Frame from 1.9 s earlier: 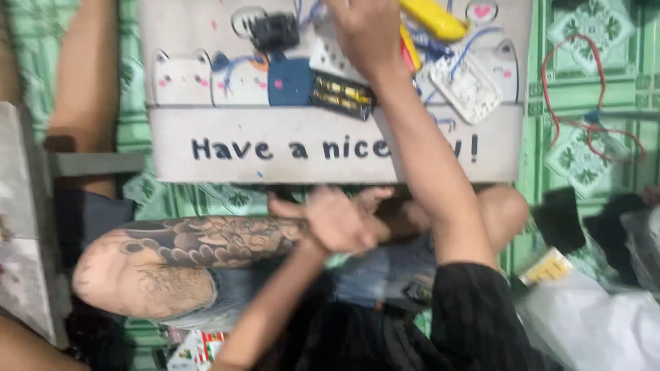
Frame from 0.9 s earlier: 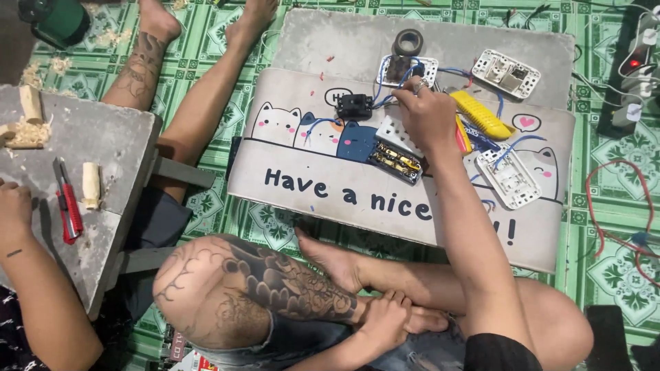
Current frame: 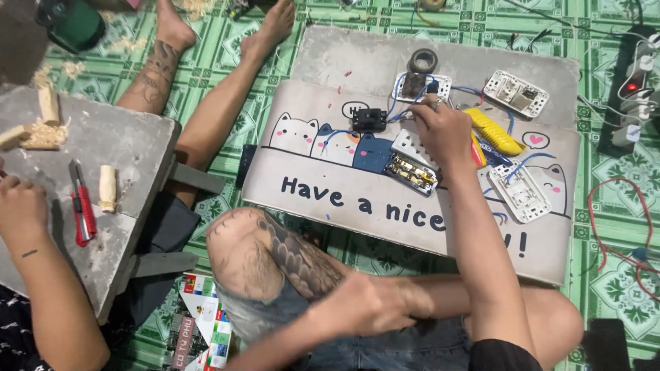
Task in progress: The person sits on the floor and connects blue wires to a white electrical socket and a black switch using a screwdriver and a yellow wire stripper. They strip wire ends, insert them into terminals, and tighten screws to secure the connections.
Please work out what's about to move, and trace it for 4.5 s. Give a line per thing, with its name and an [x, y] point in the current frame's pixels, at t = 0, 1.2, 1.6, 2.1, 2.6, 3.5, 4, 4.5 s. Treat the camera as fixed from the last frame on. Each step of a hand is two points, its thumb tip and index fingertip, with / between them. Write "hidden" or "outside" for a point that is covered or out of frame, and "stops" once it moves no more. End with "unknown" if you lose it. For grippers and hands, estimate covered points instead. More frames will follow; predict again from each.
black switch block: [369, 118] [373, 125] [375, 129] [378, 122] [379, 125] [384, 127] [394, 132] [390, 136]
short blue wire: hidden [402, 128] [398, 128] [399, 128] [399, 132] [420, 133] [431, 134] [431, 134]
left hand: [409, 305]/[412, 302] [384, 122]/[386, 110] [388, 123]/[388, 111] [388, 120]/[386, 116] [391, 121]/[388, 118] [393, 125]/[393, 120] [402, 127]/[400, 126] [403, 124]/[401, 123]
right hand: [414, 111]/[410, 109] [416, 114]/[411, 116] [410, 115]/[407, 118] [404, 119]/[405, 120] [404, 121]/[404, 124] [412, 132]/[406, 107] [452, 121]/[447, 115] [436, 116]/[430, 110]

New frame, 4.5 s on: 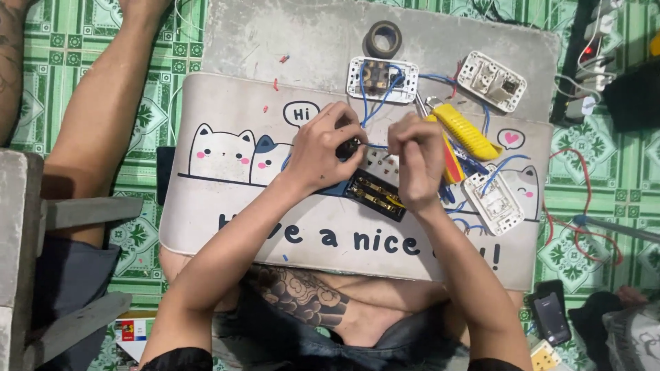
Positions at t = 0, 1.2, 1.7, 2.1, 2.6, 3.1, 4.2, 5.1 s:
left hand: [364, 145]/[361, 144] [354, 149]/[357, 132] [358, 149]/[350, 128] [343, 148]/[346, 128] [360, 145]/[365, 136] [360, 148]/[358, 143] stops
right hand: [408, 146]/[402, 142] [394, 162]/[371, 145] [378, 161]/[366, 155] [380, 164]/[378, 149] [375, 161]/[374, 142] [370, 147]/[367, 143] [378, 150]/[366, 145] [384, 141]/[386, 128]

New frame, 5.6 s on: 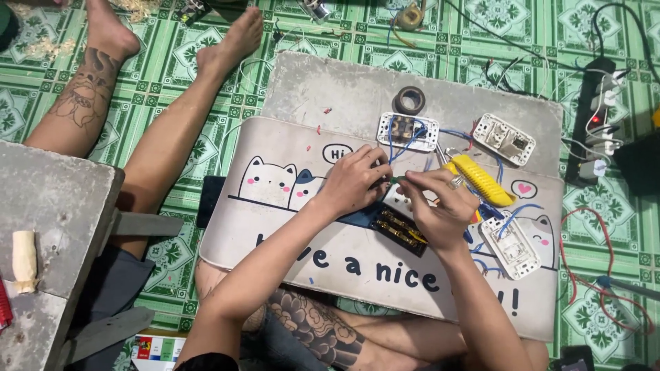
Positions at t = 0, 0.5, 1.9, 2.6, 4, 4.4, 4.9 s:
right hand: [405, 178]/[407, 174] [395, 184]/[387, 174] [396, 185]/[388, 174] [394, 178]/[384, 164] [395, 177]/[394, 168] [397, 181]/[404, 163] [394, 181]/[391, 178]

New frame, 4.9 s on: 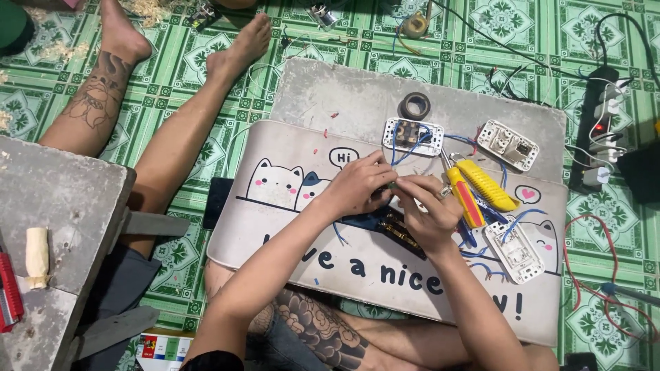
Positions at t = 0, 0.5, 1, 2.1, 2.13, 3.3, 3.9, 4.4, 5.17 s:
small green screwdriver: [395, 185] hidden hidden hidden hidden hidden [420, 164] [428, 208] [412, 216]
left hand: [388, 189]/[389, 185] [390, 193]/[386, 187] [392, 197]/[383, 189] [387, 197]/[382, 192] [387, 198]/[382, 193] [387, 203]/[379, 187] [382, 198]/[390, 183] [391, 197]/[394, 184] [399, 193]/[397, 184]
right hand: [399, 183]/[396, 180] [401, 179]/[392, 170] [389, 179]/[382, 179] [402, 194]/[414, 201] [402, 192]/[414, 201] [366, 196]/[372, 193] [410, 166]/[412, 159] [417, 199]/[418, 189] [400, 193]/[406, 194]

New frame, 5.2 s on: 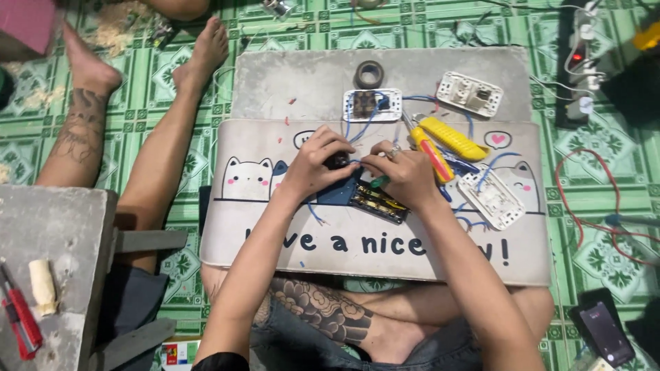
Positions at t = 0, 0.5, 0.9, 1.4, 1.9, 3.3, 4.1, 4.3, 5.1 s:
small green screwdriver: [378, 181] [380, 182] [380, 184] [380, 184] hidden [375, 173] [375, 168] stops
short blue wire: [393, 144] [394, 145] [394, 143] [397, 145] hidden [385, 134] [370, 138] [370, 137] [373, 133]
right hand: [363, 161]/[368, 162] [366, 163]/[369, 164] [363, 166]/[364, 164] [365, 166]/[362, 162] [372, 169]/[366, 161] [367, 155]/[363, 154] [360, 168]/[364, 160] [353, 175]/[364, 156] [357, 166]/[361, 157]

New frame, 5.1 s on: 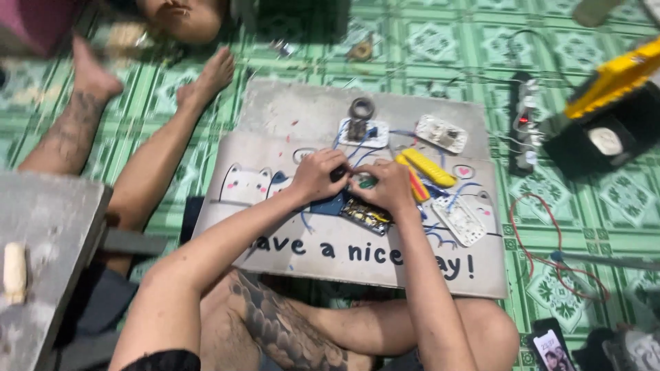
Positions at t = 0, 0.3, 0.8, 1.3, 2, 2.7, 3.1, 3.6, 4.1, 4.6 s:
black switch block: [338, 172] [338, 172] [336, 172] [336, 172] [336, 174] [329, 156] [333, 157] [330, 156] [324, 153] [334, 165]
small green screwdriver: [366, 182] [365, 181] [362, 180] [394, 163] [368, 158] [369, 180] [367, 180] [371, 176] [369, 167] [364, 163]
short blue wire: [365, 157] [360, 157] [360, 155] [360, 153] [360, 153] [354, 168] [368, 164] [374, 160] hidden hidden
left hand: [349, 176]/[346, 171] [350, 175]/[346, 170] [348, 173]/[344, 169] [346, 169]/[347, 168] [346, 177]/[345, 170] [347, 168]/[344, 152] [348, 170]/[343, 152] [346, 167]/[330, 156] [345, 161]/[340, 143] [347, 175]/[337, 154]
right hand: [349, 183]/[353, 176] [346, 182]/[351, 173] [344, 179]/[349, 172] [391, 172]/[385, 163] [365, 163]/[371, 155] [351, 164]/[357, 168] [355, 163]/[358, 166] [361, 159]/[361, 158] [361, 176]/[364, 153] [406, 199]/[419, 179]

